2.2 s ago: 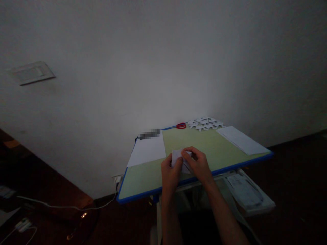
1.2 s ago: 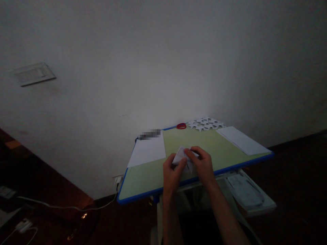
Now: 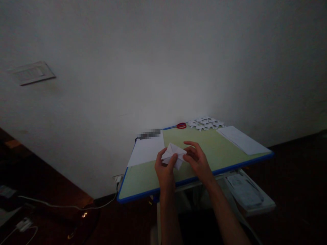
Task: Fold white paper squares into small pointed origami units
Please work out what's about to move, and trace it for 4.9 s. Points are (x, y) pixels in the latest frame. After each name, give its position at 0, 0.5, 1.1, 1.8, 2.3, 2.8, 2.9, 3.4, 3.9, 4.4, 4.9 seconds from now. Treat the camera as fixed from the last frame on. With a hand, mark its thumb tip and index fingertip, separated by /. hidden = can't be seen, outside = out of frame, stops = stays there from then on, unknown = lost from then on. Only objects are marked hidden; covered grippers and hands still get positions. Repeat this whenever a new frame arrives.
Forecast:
folded white origami paper: (174, 154) (175, 156) (178, 157) (182, 157) (178, 156) stops
left hand: (176, 154)/(167, 149) (177, 155)/(170, 150) (182, 157)/(175, 152) (185, 159)/(180, 157) (185, 157)/(178, 154) stops
right hand: (183, 155)/(185, 144) (182, 157)/(181, 153) (188, 160)/(184, 159) (189, 155)/(189, 156) (185, 154)/(186, 155) (185, 154)/(189, 155) (185, 154)/(189, 154) (185, 153)/(189, 155) (185, 153)/(188, 154) (184, 156)/(183, 151) (184, 157)/(183, 153)

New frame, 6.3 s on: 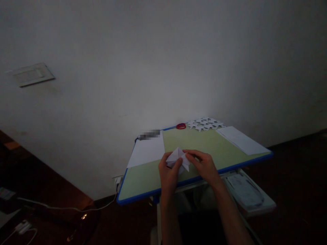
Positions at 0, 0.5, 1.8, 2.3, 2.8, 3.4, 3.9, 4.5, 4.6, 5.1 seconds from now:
left hand: (182, 158)/(177, 155) (182, 157)/(177, 155) (183, 159)/(178, 155) (183, 158)/(177, 155) (183, 158)/(178, 156) (183, 157)/(178, 155) (182, 158)/(178, 155) (182, 158)/(176, 153) (183, 158)/(176, 153) (182, 155)/(168, 147)
right hand: (186, 155)/(182, 152) (186, 154)/(182, 150) (188, 158)/(190, 165) (187, 156)/(188, 163) (185, 153)/(187, 160) (184, 155)/(184, 155) (187, 154)/(183, 148) (188, 153)/(184, 145) (188, 152)/(184, 145) (184, 156)/(187, 156)

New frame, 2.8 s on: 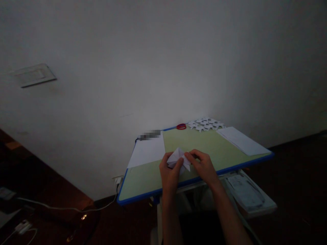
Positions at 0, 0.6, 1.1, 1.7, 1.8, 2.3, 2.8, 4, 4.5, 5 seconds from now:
left hand: (183, 158)/(178, 156) (183, 158)/(178, 156) (183, 158)/(178, 155) (183, 159)/(176, 154) (183, 159)/(176, 154) (182, 156)/(169, 147) (183, 157)/(175, 150) (180, 155)/(172, 151) stops
right hand: (185, 154)/(187, 161) (184, 156)/(184, 156) (187, 155)/(184, 148) (189, 153)/(184, 145) (189, 153)/(185, 145) (184, 157)/(188, 157) (185, 157)/(185, 148) (183, 157)/(182, 154) (184, 160)/(181, 154) (182, 160)/(178, 157)

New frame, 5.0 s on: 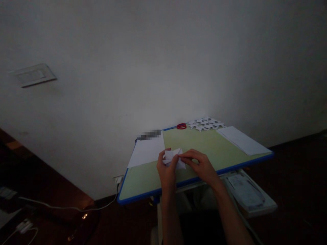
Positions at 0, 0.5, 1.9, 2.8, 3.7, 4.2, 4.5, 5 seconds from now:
left hand: (177, 155)/(170, 150) (177, 154)/(172, 150) (178, 155)/(173, 151) (181, 156)/(177, 153) (182, 156)/(177, 155) (181, 155)/(174, 152) stops
right hand: (181, 160)/(178, 157) (183, 156)/(180, 154) (183, 158)/(181, 156) (184, 156)/(186, 149) (186, 154)/(185, 148) (186, 154)/(187, 154) (186, 155)/(188, 156) (186, 156)/(184, 155)

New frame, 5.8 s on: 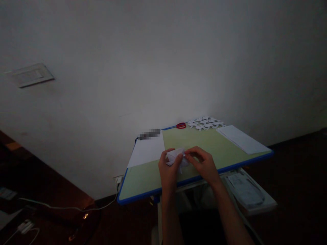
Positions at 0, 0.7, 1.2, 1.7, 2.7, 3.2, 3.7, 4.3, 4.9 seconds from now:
folded white origami paper: (177, 158) (185, 162) (184, 162) (185, 163) (183, 163) stops
left hand: (182, 154)/(175, 151) (187, 158)/(185, 154) (186, 157)/(185, 153) (186, 157)/(183, 152) (184, 157)/(180, 152) (183, 157)/(180, 151) (184, 157)/(181, 151) stops
right hand: (186, 156)/(185, 155) (187, 153)/(185, 147) (187, 153)/(183, 150) (186, 154)/(184, 150) (186, 153)/(185, 150) (185, 157)/(183, 154) stops

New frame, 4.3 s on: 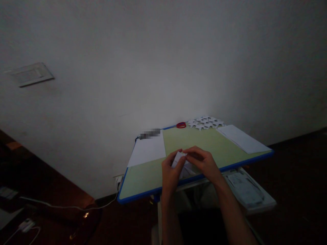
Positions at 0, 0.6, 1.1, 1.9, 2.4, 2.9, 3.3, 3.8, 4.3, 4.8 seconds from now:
folded white origami paper: (183, 164) (183, 165) (183, 164) (183, 165) (184, 164) (184, 162) (184, 157) (178, 154) stops
left hand: (185, 158)/(182, 151) (186, 157)/(181, 149) (185, 158)/(182, 150) (186, 158)/(176, 147) (184, 156)/(177, 148) (184, 157)/(178, 148) (188, 159)/(177, 146) (181, 156)/(170, 146) (180, 156)/(170, 148) (181, 157)/(172, 148)
right hand: (186, 157)/(183, 154) (186, 157)/(184, 154) (186, 157)/(183, 154) (186, 154)/(185, 157) (185, 154)/(184, 156) (186, 152)/(185, 154) (189, 149)/(188, 150) (187, 153)/(187, 150) stops

